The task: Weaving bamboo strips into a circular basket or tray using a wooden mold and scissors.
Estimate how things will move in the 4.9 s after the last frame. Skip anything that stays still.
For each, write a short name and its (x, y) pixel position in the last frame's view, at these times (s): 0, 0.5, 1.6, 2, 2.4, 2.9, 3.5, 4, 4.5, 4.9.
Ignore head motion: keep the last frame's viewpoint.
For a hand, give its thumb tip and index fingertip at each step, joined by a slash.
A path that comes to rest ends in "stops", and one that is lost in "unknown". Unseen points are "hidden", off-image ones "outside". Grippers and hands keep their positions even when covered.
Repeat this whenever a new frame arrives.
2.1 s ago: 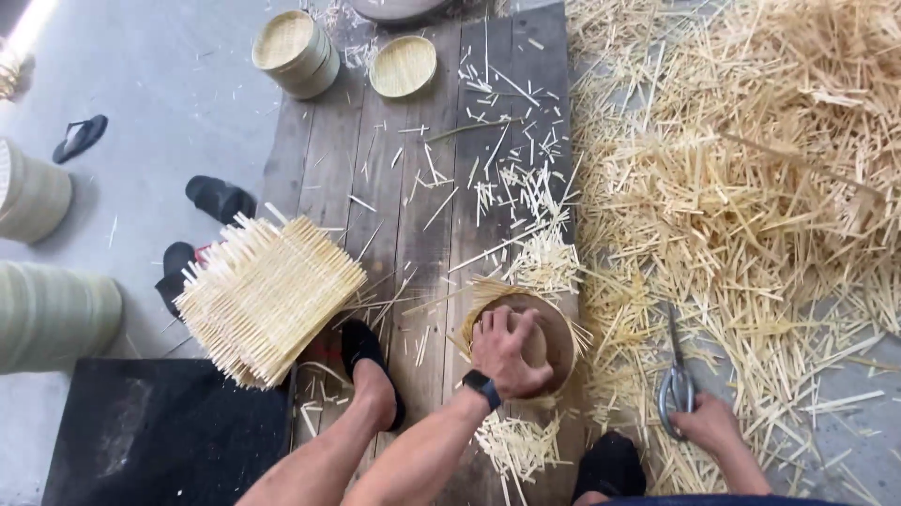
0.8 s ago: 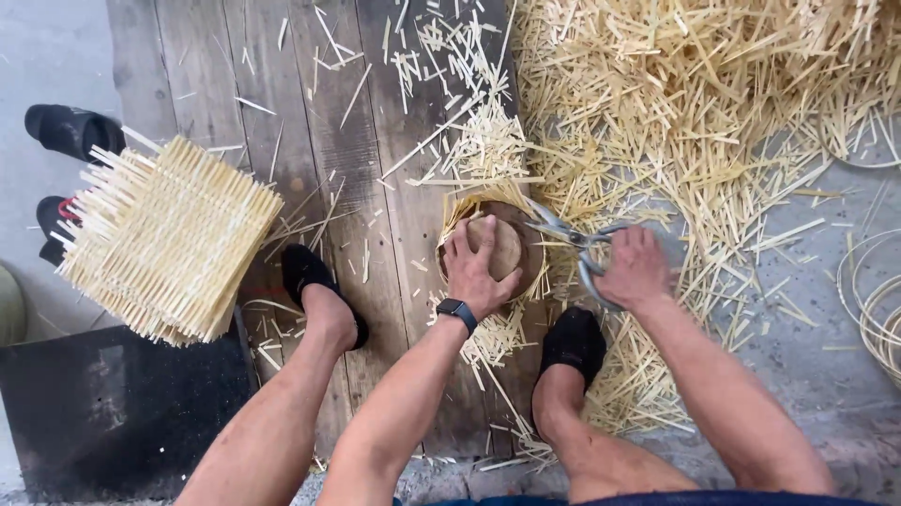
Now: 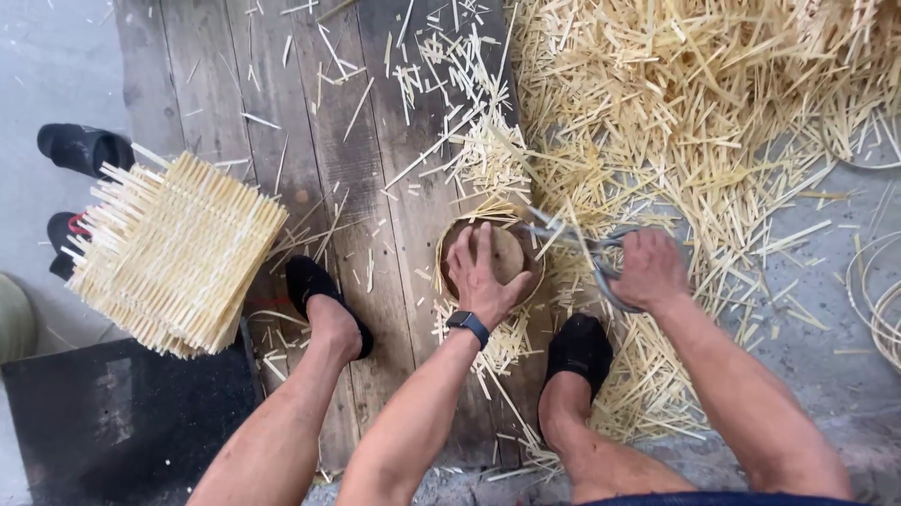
large metal scissors: (591, 249) (577, 243) (601, 255) (583, 249) (579, 241) (576, 245) (574, 244) (573, 244) (573, 251) (627, 225)
left hand: (528, 278)/(490, 221) (529, 275)/(497, 217) (522, 293)/(520, 229) (522, 291)/(514, 231) (512, 296)/(515, 234) (513, 285)/(500, 222) (510, 289)/(503, 225) (486, 299)/(520, 247) (499, 301)/(523, 251) (491, 224)/(476, 207)
right hand: (600, 258)/(632, 247) (581, 256)/(616, 241) (599, 245)/(626, 240) (601, 252)/(614, 242) (599, 248)/(609, 244) (604, 244)/(613, 238) (581, 254)/(613, 234) (593, 255)/(612, 245) (585, 269)/(614, 255) (630, 269)/(665, 234)

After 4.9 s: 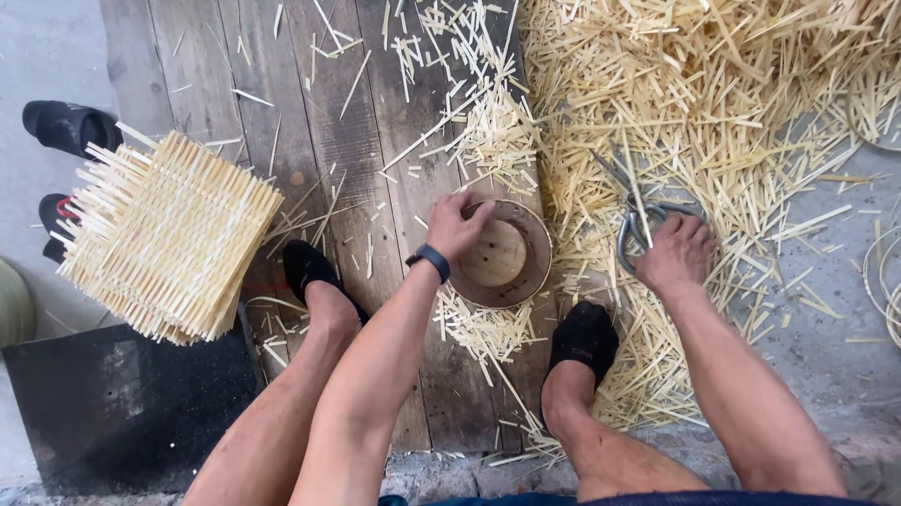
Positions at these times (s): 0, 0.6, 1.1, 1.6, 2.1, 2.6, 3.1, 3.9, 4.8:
large metal scissors: (638, 211) (678, 216) stops
round wooden mold: (497, 253) (503, 263) (508, 259) (511, 242) (510, 280) (499, 276) (576, 263) (742, 350) (500, 266)
round woven bamboo tray: (497, 253) (504, 263) (510, 263) (510, 245) (505, 285) (504, 276) (478, 278) (413, 109) outside
left hand: (495, 211)/(479, 193) (508, 206)/(499, 209) (460, 251)/(455, 250) (480, 272)/(483, 272) (464, 275)/(472, 264) (452, 251)/(470, 257) (433, 254)/(451, 258) (405, 157)/(406, 153) (365, 234)/(347, 206)
right hand: (636, 256)/(673, 219) (547, 247)/(552, 248) (557, 269)/(556, 271) (548, 272)/(547, 277) (494, 309)/(534, 233) (490, 299)/(490, 242) (602, 283)/(614, 215) (752, 370)/(778, 326) (556, 286)/(549, 283)

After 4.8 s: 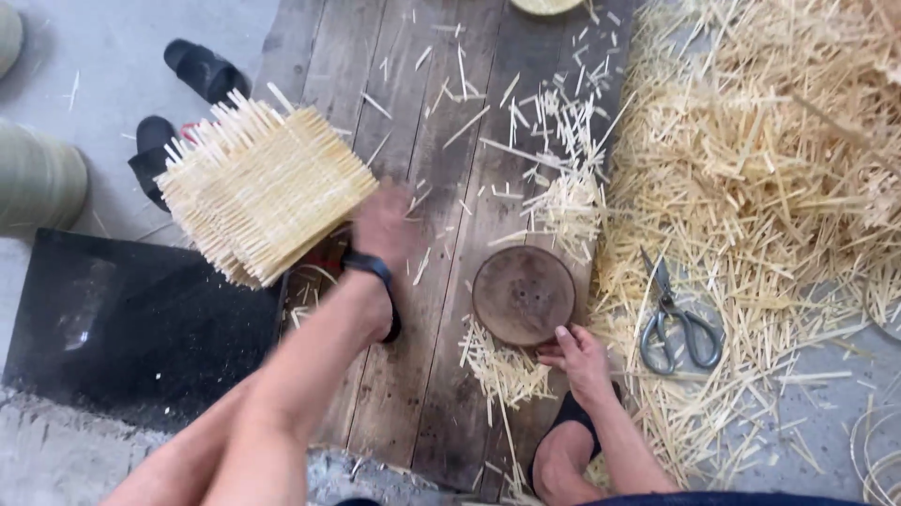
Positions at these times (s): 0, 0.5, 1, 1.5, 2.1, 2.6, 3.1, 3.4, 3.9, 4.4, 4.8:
square woven bamboo mat: (273, 190) (269, 176) (259, 179) (235, 116) (525, 282) (536, 284) (546, 277) stops
bunch of bamboo hoops: (878, 453) (878, 453) (878, 453) (878, 453) (878, 453) (878, 453) outside outside (869, 393) (849, 403) (839, 406)
left hand: (412, 229)/(405, 200) (305, 231)/(283, 202) (295, 238)/(269, 198) (232, 161)/(234, 135) (473, 281)/(451, 254) (467, 273)/(456, 258) (406, 246)/(394, 234) (401, 243)/(390, 232) (421, 256)/(413, 240) (446, 245)/(436, 229) (553, 266)/(548, 250)
right hand: (560, 332)/(552, 328) (573, 339)/(566, 334) (583, 344)/(573, 338) (595, 337)/(584, 332) (563, 302)/(566, 292) (642, 317)/(653, 311) outside outside/(880, 500) (802, 398)/(813, 388) (799, 408)/(804, 403) (825, 390)/(817, 404)

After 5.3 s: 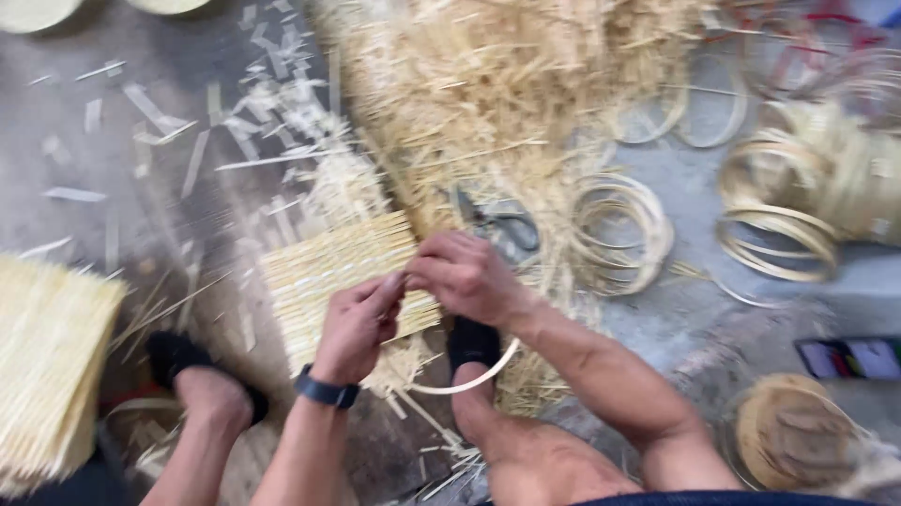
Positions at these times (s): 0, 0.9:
curved bamboo rim strip: (472, 382) (393, 345)
left hand: (385, 272)/(399, 285) (248, 277)/(277, 288)
right hand: (406, 288)/(407, 268) (422, 224)/(415, 252)

